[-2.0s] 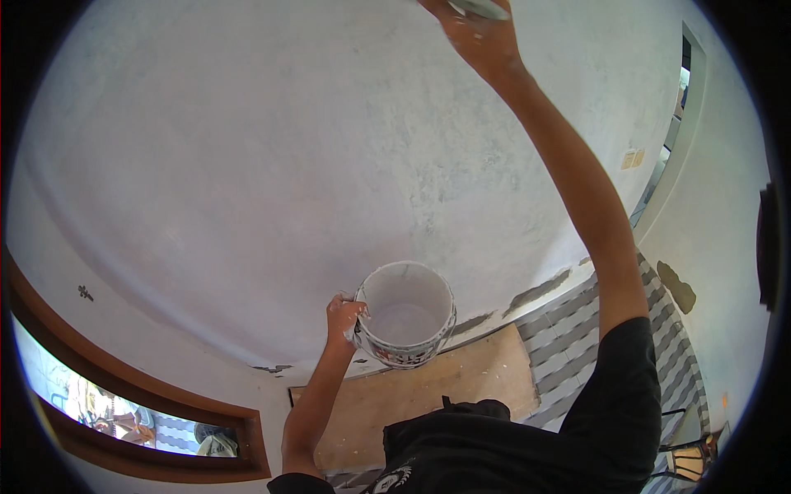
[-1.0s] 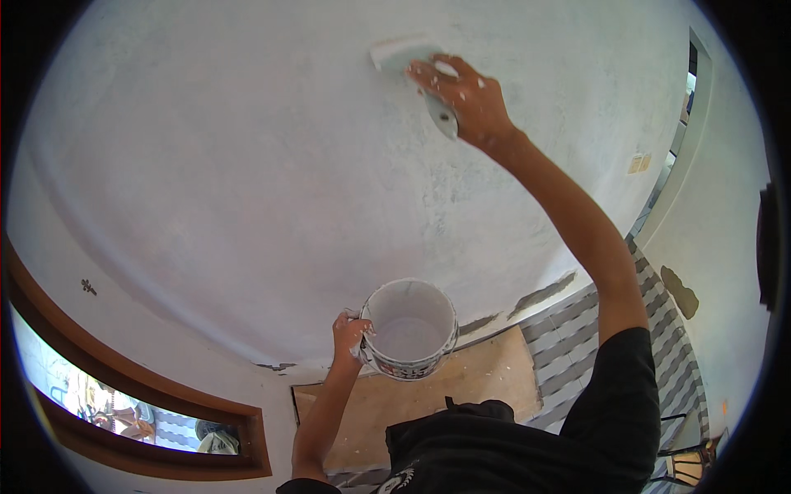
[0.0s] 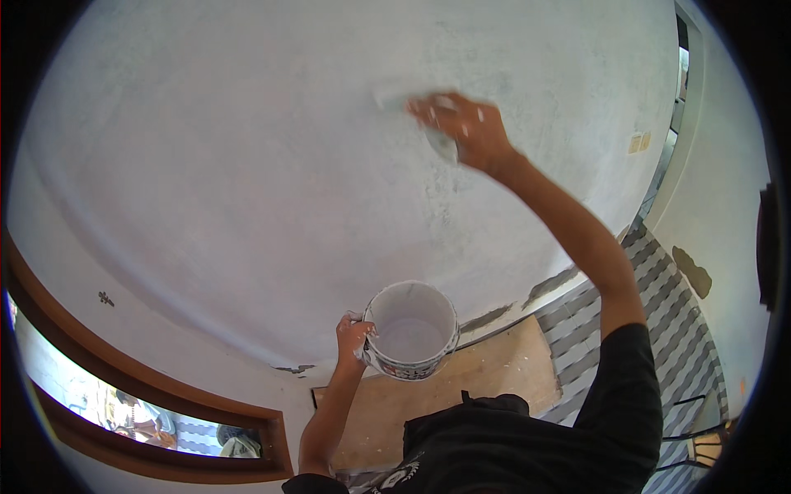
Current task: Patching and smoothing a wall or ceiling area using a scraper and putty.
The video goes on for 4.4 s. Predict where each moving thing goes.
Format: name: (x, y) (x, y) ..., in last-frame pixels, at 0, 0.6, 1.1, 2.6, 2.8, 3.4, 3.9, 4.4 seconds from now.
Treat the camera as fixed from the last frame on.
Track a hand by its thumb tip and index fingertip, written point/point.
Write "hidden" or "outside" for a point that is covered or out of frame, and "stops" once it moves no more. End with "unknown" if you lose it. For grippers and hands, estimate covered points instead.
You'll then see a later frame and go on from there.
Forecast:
wide gray-green paintbrush: (423, 114) (421, 122) (429, 90) (425, 138) (434, 177) (428, 122) (473, 233) (423, 344)
left hand: (372, 325)/(362, 319) (371, 330)/(363, 325) (370, 328)/(362, 325) (371, 327)/(365, 322) (371, 326)/(364, 320) (369, 328)/(361, 324) (377, 328)/(366, 322) (376, 344)/(369, 336)
right hand: (434, 121)/(409, 105) (434, 133)/(412, 119) (435, 98)/(422, 84) (428, 147)/(419, 140) (437, 183)/(426, 175) (429, 127)/(420, 119) (468, 224)/(467, 225) (424, 338)/(423, 341)

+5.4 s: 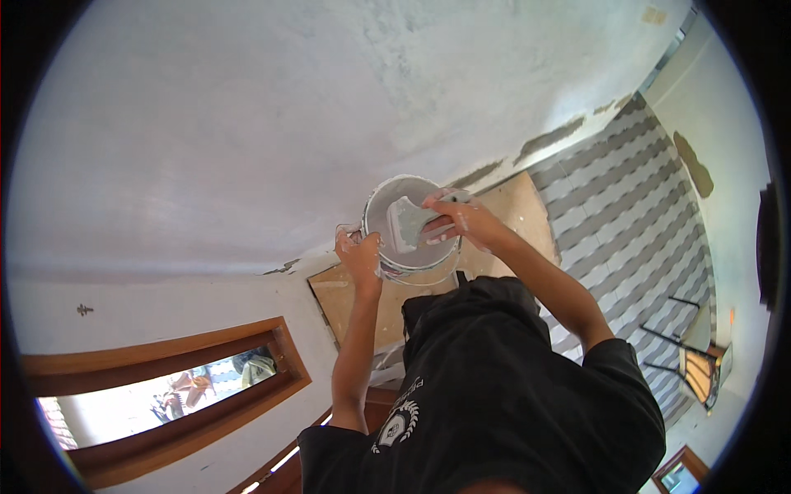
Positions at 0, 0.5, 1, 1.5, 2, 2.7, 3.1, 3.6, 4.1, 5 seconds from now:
white plastic paint bucket: (410, 225) (401, 185) (403, 144) (400, 141) (392, 160) (394, 191) (388, 200) (384, 213) (382, 215) (379, 233)
wide gray-green paintbrush: (421, 217) (449, 137) (447, 26) outside (391, 0) outside outside (383, 50) outside outside
left hand: (372, 235)/(361, 229) (346, 192)/(336, 185) (328, 140)/(319, 138) (334, 138)/(325, 140) (333, 166)/(324, 166) (340, 195)/(330, 195) (338, 202)/(331, 206) (337, 216)/(327, 215) (335, 221)/(326, 218) (335, 242)/(325, 240)
right hand: (428, 203)/(428, 206) (471, 124)/(454, 117) (474, 8)/(445, 8) outside (408, 19)/(376, 2) outside outside (392, 61)/(371, 47) unknown

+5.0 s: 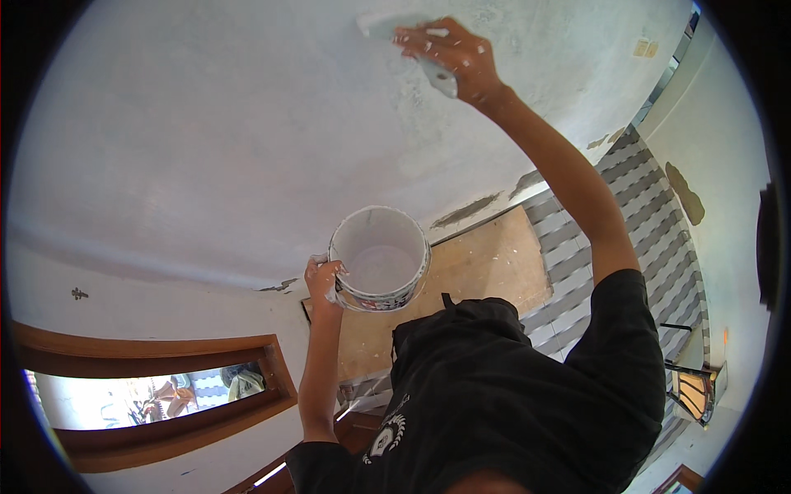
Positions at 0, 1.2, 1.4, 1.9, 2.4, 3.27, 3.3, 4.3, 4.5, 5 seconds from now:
white plastic paint bucket: (378, 258) (378, 272) (379, 272) (378, 276) (376, 276) (374, 282) (374, 282) (364, 277) stops
wide gray-green paintbrush: (412, 44) (399, 54) (416, 122) (418, 150) (423, 162) (431, 181) (438, 178) (460, 130) (452, 151) (456, 159)
left hand: (337, 264)/(329, 261) (335, 280)/(328, 278) (336, 279)/(329, 276) (338, 283)/(330, 276) (336, 283)/(329, 277) (336, 288)/(326, 284) (336, 288)/(326, 284) (325, 278)/(316, 270) stops
right hand: (423, 66)/(403, 51) (408, 53)/(386, 42) (425, 136)/(410, 130) (430, 159)/(414, 153) (372, 9)/outside (427, 184)/(431, 176) (435, 177)/(437, 172) (464, 135)/(468, 132) (454, 146)/(459, 143) (458, 155)/(459, 154)

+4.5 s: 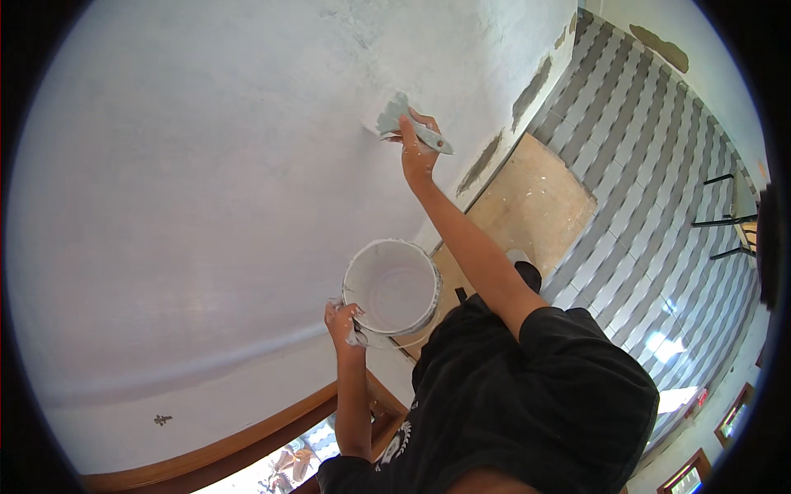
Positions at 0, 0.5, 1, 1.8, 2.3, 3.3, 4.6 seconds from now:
white plastic paint bucket: (391, 288) (393, 286) (390, 288) (393, 284) (393, 288) (402, 285) (409, 258)
wide gray-green paintbrush: (405, 125) (419, 129) (371, 66) (404, 138) (317, 32) (478, 200) (429, 246)
left hand: (354, 305)/(344, 299) (355, 307)/(345, 303) (355, 311)/(343, 309) (356, 309)/(347, 305) (361, 313)/(349, 312) (380, 305)/(367, 302) (385, 281)/(374, 281)
right hand: (403, 119)/(407, 113) (419, 124)/(420, 123) (377, 65)/(378, 64) (404, 134)/(404, 134) (322, 27)/(326, 26) (483, 193)/(477, 186) (439, 244)/(432, 240)

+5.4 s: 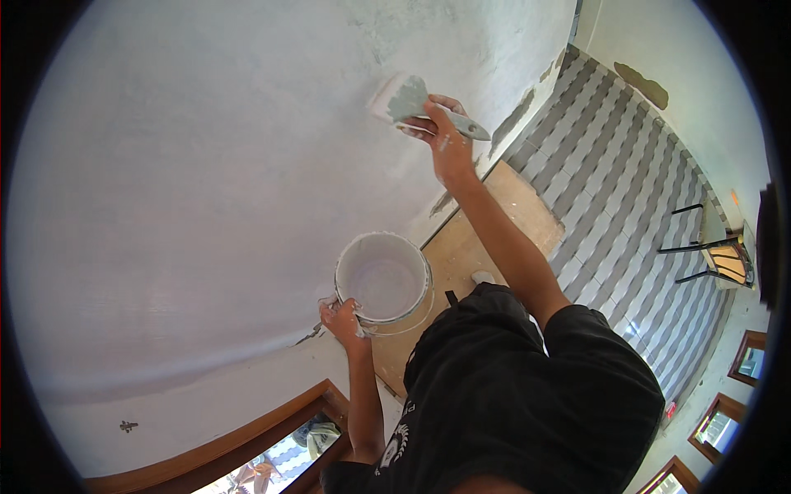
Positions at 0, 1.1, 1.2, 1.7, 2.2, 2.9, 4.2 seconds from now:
white plastic paint bucket: (383, 278) (380, 291) (380, 291) (378, 294) (373, 302) (387, 295) (474, 210)
wide gray-green paintbrush: (420, 106) (392, 44) (390, 43) (428, 158) (423, 136) (465, 193) (527, 214)
left hand: (352, 301)/(339, 298) (350, 313)/(339, 310) (351, 314)/(340, 312) (350, 316)/(339, 312) (347, 324)/(334, 319) (356, 303)/(344, 299) (441, 210)/(434, 207)
right hand: (430, 107)/(430, 102) (403, 44)/(404, 43) (401, 47)/(403, 45) (430, 154)/(432, 153) (426, 133)/(428, 130) (472, 192)/(470, 189) (537, 209)/(526, 208)

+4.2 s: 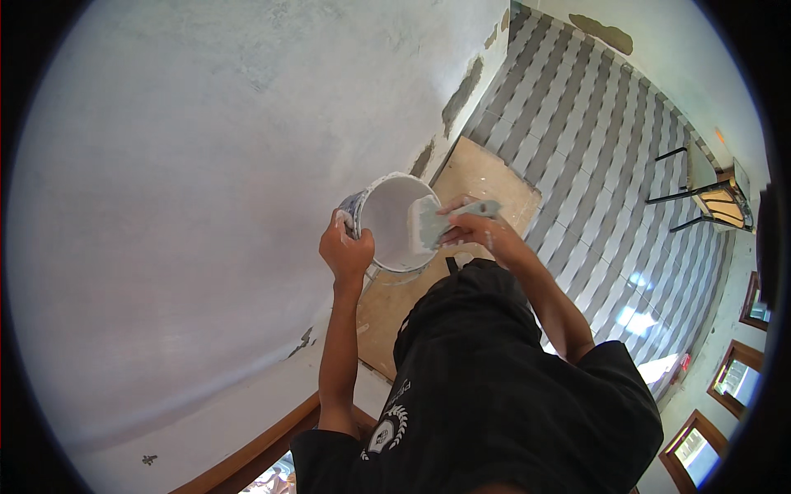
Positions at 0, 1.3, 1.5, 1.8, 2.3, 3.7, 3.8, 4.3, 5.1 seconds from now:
white plastic paint bucket: (393, 222) (412, 220) (415, 219) (413, 217) (383, 211) (350, 200) (351, 200) (349, 205) (348, 209)
wide gray-green paintbrush: (445, 220) (406, 218) (405, 218) (405, 215) (415, 185) (363, 167) (361, 161) (352, 162) (349, 163)
left hand: (359, 230)/(350, 229) (379, 223)/(371, 199) (381, 217)/(379, 200) (384, 220)/(379, 202) (341, 216)/(331, 204) (309, 221)/(298, 210) (307, 221)/(296, 209) (303, 222)/(291, 209) (302, 228)/(289, 213)
right hand: (454, 213)/(444, 212) (401, 225)/(403, 217) (402, 226)/(402, 216) (400, 222)/(400, 214) (425, 181)/(419, 177) (382, 171)/(378, 169) (382, 167)/(379, 163) (376, 161)/(378, 157) (371, 162)/(371, 158)

